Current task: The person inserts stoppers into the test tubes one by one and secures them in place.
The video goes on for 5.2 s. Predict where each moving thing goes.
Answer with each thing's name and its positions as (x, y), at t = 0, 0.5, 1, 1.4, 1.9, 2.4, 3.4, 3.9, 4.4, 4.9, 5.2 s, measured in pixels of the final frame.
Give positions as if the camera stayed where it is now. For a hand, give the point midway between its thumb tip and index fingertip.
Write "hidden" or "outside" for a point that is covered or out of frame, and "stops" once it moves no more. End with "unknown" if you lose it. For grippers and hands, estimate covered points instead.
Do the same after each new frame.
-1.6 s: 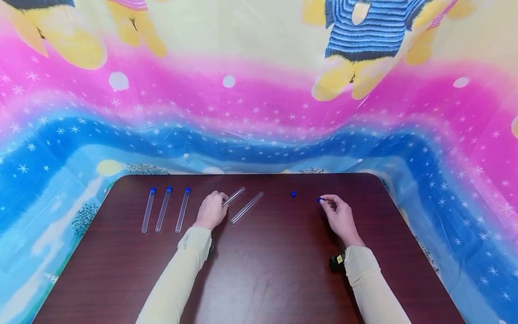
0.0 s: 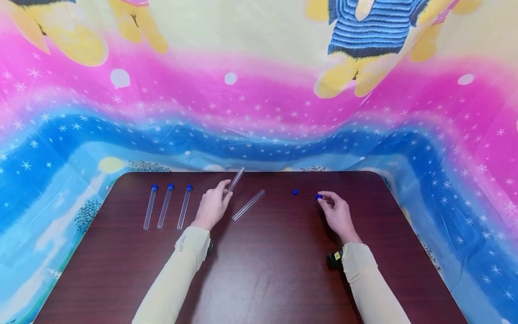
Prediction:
clear test tube: (233, 184) (237, 185) (244, 186) (250, 188) (256, 190) (262, 194) (268, 194) (269, 191) stops
blue stopper: (320, 197) (316, 194) (310, 190) (307, 187) (302, 183) (294, 180) (280, 180) (281, 176) stops
left hand: (233, 187) (238, 189) (243, 193) (249, 195) (254, 197) (260, 201) (263, 203) (267, 201) (270, 201) stops
right hand: (322, 196) (319, 194) (314, 189) (311, 186) (306, 183) (297, 179) (284, 178) (279, 177) (281, 176) stops

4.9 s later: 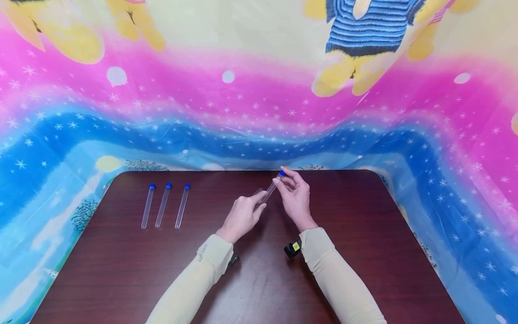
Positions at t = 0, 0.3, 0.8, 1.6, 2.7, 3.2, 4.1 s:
clear test tube: (270, 190) (270, 189) (272, 192) (269, 192) (263, 189) (258, 188) (238, 187)
blue stopper: (282, 174) (282, 174) (286, 177) (281, 177) (273, 175) (268, 174) (244, 169)
left hand: (270, 200) (270, 198) (271, 200) (268, 200) (260, 198) (255, 198) (239, 196)
right hand: (281, 174) (282, 172) (284, 176) (282, 177) (291, 176) (296, 177) (301, 180)

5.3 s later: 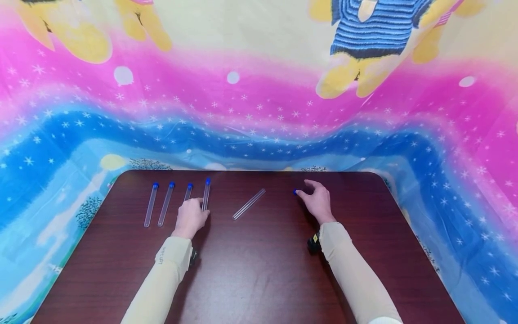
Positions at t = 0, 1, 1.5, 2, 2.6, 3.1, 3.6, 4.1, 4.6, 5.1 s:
left hand: (208, 205) (206, 207) (206, 202) (210, 196) (221, 193) (234, 194) (244, 199) (249, 203) stops

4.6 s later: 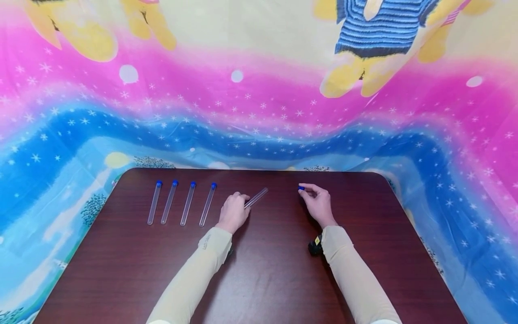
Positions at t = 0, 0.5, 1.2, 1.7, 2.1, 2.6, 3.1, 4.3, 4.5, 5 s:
clear test tube: (253, 201) (254, 198) (254, 195) (255, 191) (258, 191) (260, 193) (263, 195) (268, 191) (270, 191) (271, 189)
blue stopper: (301, 188) (301, 188) (300, 186) (300, 183) (297, 181) (292, 178) (287, 176) (279, 174) stops
left hand: (252, 203) (252, 202) (252, 199) (255, 197) (256, 198) (260, 201) (263, 203) (268, 198) (271, 198) (273, 197)
right hand: (302, 188) (302, 186) (304, 186) (303, 182) (300, 181) (295, 177) (290, 174) (278, 173) stops

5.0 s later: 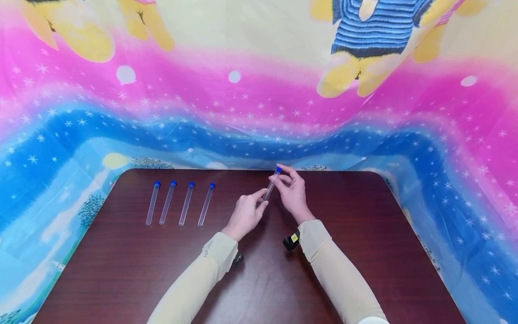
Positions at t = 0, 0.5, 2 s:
clear test tube: (270, 188) (265, 190) (225, 197)
blue stopper: (278, 170) (274, 172) (226, 179)
left hand: (271, 196) (267, 196) (230, 204)
right hand: (277, 170) (273, 172) (284, 180)

